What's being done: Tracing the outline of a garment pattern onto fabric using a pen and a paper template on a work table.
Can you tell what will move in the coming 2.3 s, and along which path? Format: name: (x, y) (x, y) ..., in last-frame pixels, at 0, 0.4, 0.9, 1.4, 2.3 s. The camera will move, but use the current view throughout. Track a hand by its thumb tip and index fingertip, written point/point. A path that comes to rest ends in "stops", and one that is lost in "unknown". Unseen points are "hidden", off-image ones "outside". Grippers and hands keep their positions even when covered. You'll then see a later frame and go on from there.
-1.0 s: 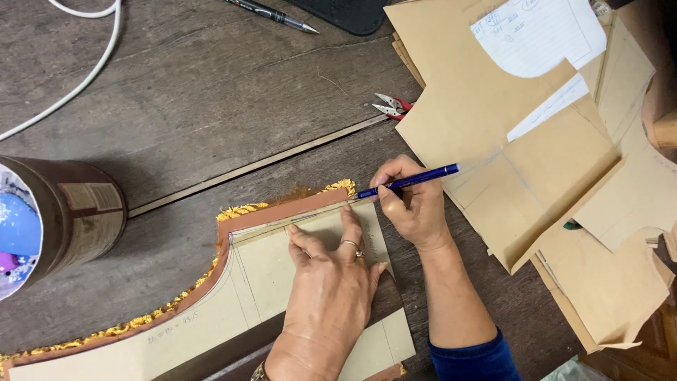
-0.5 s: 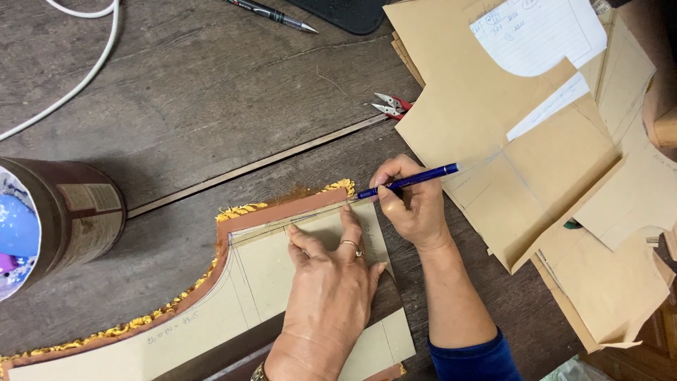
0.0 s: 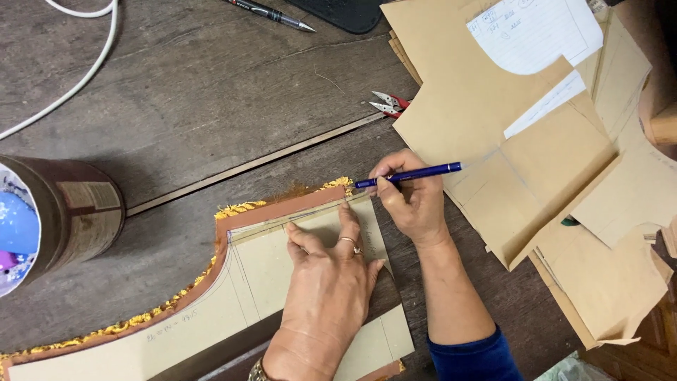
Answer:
blue pen: (407, 176) (471, 255) outside stops
left hand: (380, 268)/(343, 239) (366, 262)/(346, 223) (392, 377)/(389, 372) (390, 363)/(387, 359) (389, 359)/(385, 360)
right hand: (379, 177)/(378, 174) (443, 247)/(448, 241) (437, 379)/(440, 376) (436, 380)/(437, 379) outside/(435, 377)

